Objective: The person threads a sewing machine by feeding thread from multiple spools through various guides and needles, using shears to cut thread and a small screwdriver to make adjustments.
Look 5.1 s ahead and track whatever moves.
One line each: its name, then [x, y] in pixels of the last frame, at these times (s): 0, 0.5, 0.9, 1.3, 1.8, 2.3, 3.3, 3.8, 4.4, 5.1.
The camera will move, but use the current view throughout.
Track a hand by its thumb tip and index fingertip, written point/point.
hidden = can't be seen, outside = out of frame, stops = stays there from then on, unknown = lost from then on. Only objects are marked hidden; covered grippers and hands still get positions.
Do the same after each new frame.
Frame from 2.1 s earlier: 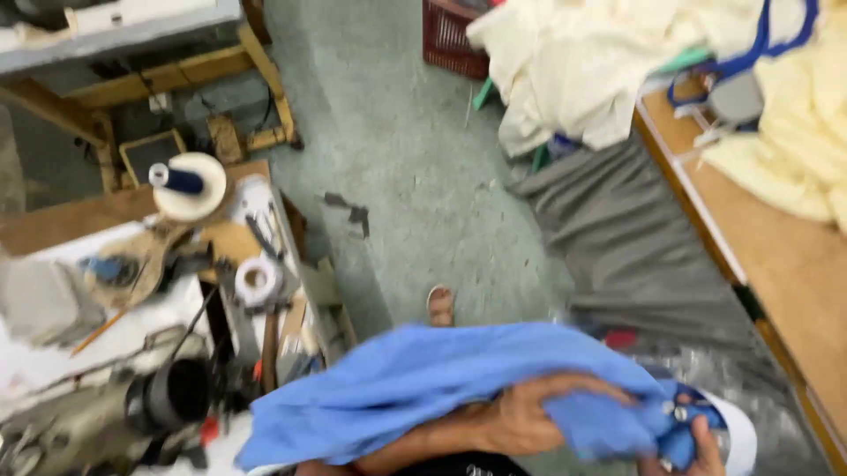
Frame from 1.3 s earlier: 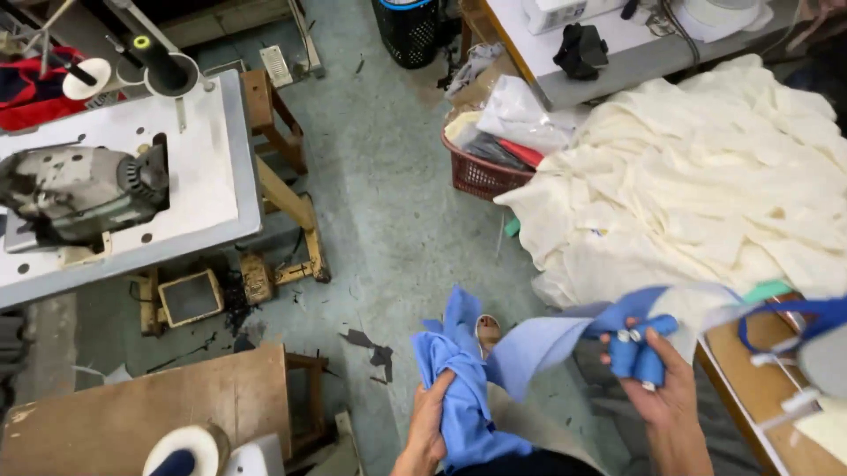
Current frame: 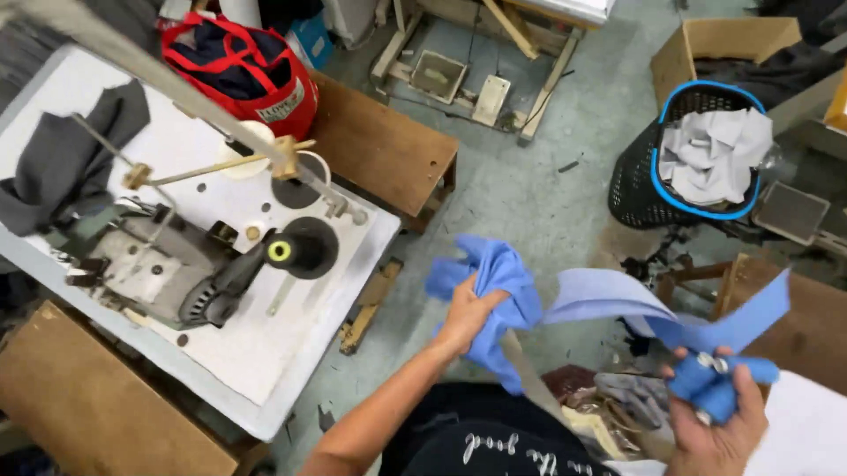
blue fabric bundle: [492, 297] [539, 186] [501, 73] outside outside outside outside outside stops
long blue fabric strip: [655, 307] [659, 116] [624, 38] outside outside outside outside outside stops
blue thread spool: [752, 370] [706, 116] [699, 9] outside outside outside outside outside outside outside
blue thread spool: [691, 377] [670, 141] [668, 34] outside outside outside outside outside outside outside
blue thread spool: [717, 401] [698, 146] [697, 33] outside outside outside outside outside outside outside
left hand: [507, 290]/[506, 277] [544, 159]/[535, 147] [502, 9]/[494, 16] outside outside outside outside outside outside outside
right hand: [743, 364]/[722, 354] [696, 119]/[676, 115] [692, 6]/[668, 16] outside outside outside outside outside outside outside

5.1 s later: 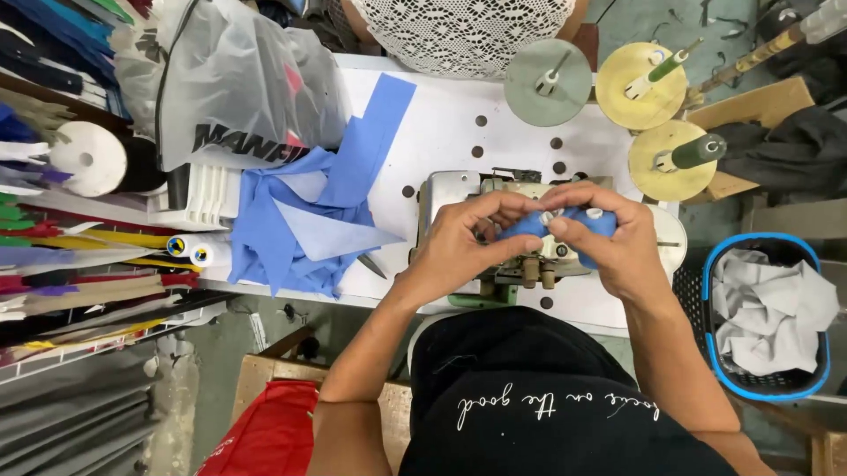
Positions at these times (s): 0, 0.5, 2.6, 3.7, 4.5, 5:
blue thread spool: [525, 227] [512, 230] [550, 66] stops
blue thread spool: [596, 225] [601, 225] [742, 440] [305, 226] [288, 219] [301, 215]
blue thread spool: [590, 253] [588, 254] outside [309, 236] [297, 230] [313, 228]
black shears: [372, 264] [372, 264] [372, 264] [372, 264] [349, 259] [362, 283]
left hand: [541, 246]/[536, 204] [524, 249]/[523, 207] [545, 157]/[557, 124] [327, 232]/[310, 212] [302, 218]/[293, 206] [317, 219]/[295, 199]
right hand: [547, 224]/[552, 202] [551, 220]/[553, 213] outside [384, 285]/[380, 274] [361, 268]/[365, 266] [387, 290]/[389, 288]

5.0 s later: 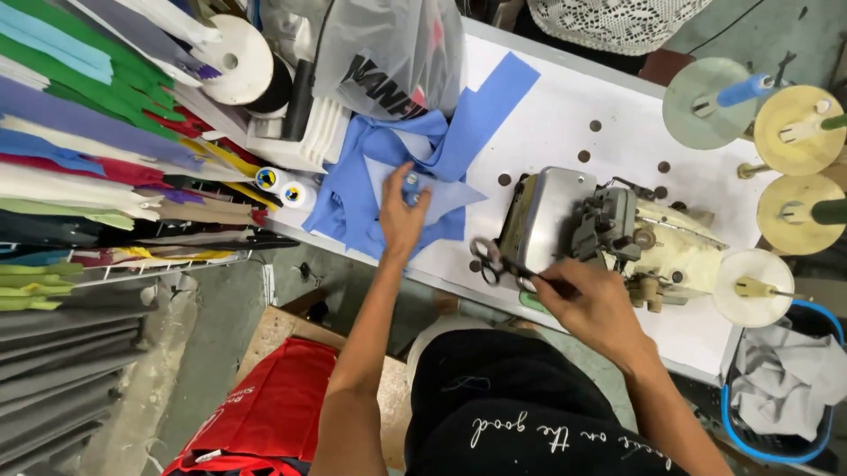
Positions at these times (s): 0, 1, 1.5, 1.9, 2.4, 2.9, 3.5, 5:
black shears: [510, 268] [635, 328] [674, 336] [718, 352] outside outside outside outside
left hand: [428, 190]/[412, 164] [469, 191]/[442, 148] [658, 355]/[669, 331] [760, 359]/[769, 360] outside outside outside outside/[843, 167]
right hand: [535, 282]/[536, 280] [674, 332]/[678, 337] [718, 345]/[697, 321] [676, 401]/[683, 396] outside outside outside outside

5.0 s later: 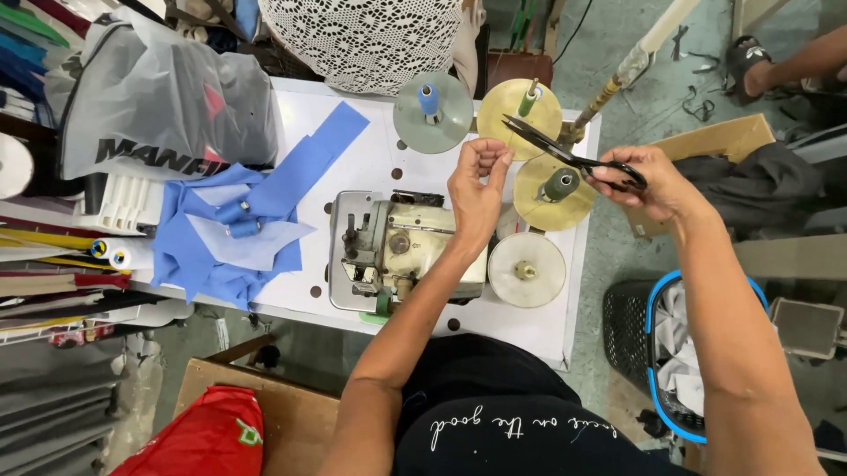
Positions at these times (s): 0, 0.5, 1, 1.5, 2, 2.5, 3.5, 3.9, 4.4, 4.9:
black shears: [577, 160] [599, 173] [570, 160] [602, 174] [652, 251] [567, 272] [562, 263] [555, 250] [573, 316] [557, 358]
left hand: [508, 155]/[502, 149] [520, 161]/[517, 154] [506, 169]/[504, 164] [518, 177]/[515, 166] [570, 162]/[569, 164] [516, 203]/[515, 198] [507, 202]/[507, 199] [505, 202]/[504, 200] [509, 197]/[509, 195] [493, 199]/[499, 179]
right hand: [596, 174]/[602, 182] [614, 194]/[609, 194] [597, 186]/[594, 181] [624, 196]/[613, 199] [669, 291]/[650, 283] [585, 300]/[575, 302] [580, 292]/[577, 292] [569, 274]/[572, 274] [594, 349]/[587, 333] [559, 373]/[565, 370]

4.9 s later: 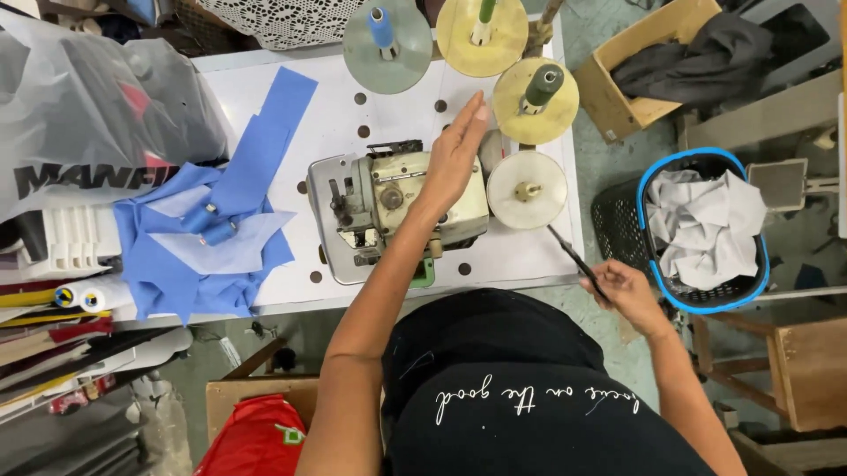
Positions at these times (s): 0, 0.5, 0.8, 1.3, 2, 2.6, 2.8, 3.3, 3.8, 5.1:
black shears: [582, 264] [521, 241] [508, 241] stops
thick dark green thread spool: [543, 86] [543, 86] [543, 86] [543, 86] outside outside [677, 118] [656, 259] [447, 219] [289, 424]
thin green thread spool: [487, 9] [487, 9] [487, 9] [487, 9] [487, 9] outside [692, 80] [574, 131] [442, 188] [287, 431]
left hand: [484, 112]/[481, 92] [455, 242]/[447, 190] [377, 242]/[370, 196] [265, 223]/[261, 198] [245, 226]/[238, 207] [254, 217]/[254, 201] [249, 208]/[247, 192] [277, 193]/[273, 176] [340, 235]/[363, 181] [276, 441]/[280, 429]
right hand: [582, 282]/[587, 278] [521, 238]/[534, 228] [517, 249]/[528, 225] [633, 168]/[643, 151] outside outside [682, 64]/[684, 71] [656, 235]/[661, 235] [397, 204]/[400, 190] [311, 375]/[299, 368]

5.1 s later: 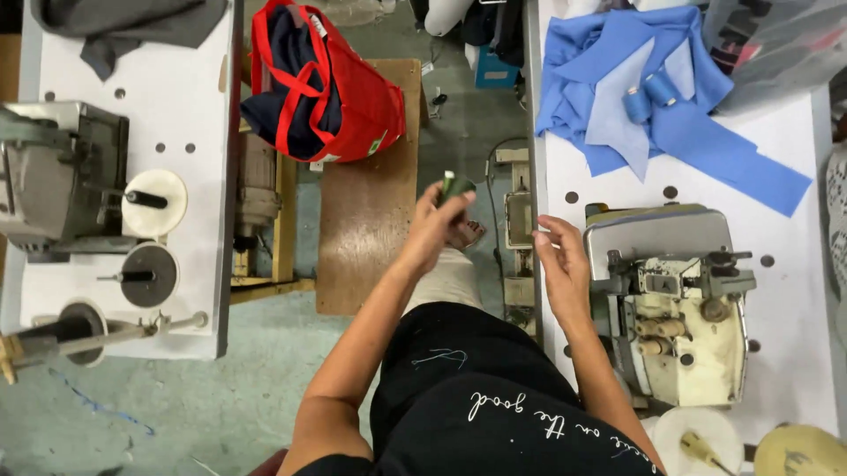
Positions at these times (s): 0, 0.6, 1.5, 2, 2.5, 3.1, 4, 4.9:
blue thread spool: [660, 90] [660, 90] [660, 90] [660, 90] [660, 90] [660, 90] [667, 93] outside
thick dark green thread spool: [458, 193] [241, 192] [162, 142] [147, 144] hidden hidden hidden hidden
thin green thread spool: [446, 188] [225, 195] hidden hidden hidden hidden hidden hidden
left hand: [474, 196]/[460, 188] [246, 181]/[219, 191] [161, 131]/[134, 145] [151, 148]/[114, 139] unknown
right hand: [540, 237]/[540, 221] [486, 278]/[482, 271] [472, 183]/[471, 184] [482, 197]/[482, 199] [507, 177]/[506, 175] [589, 332]/[584, 315] [640, 368]/[635, 347] [804, 319]/[840, 320]

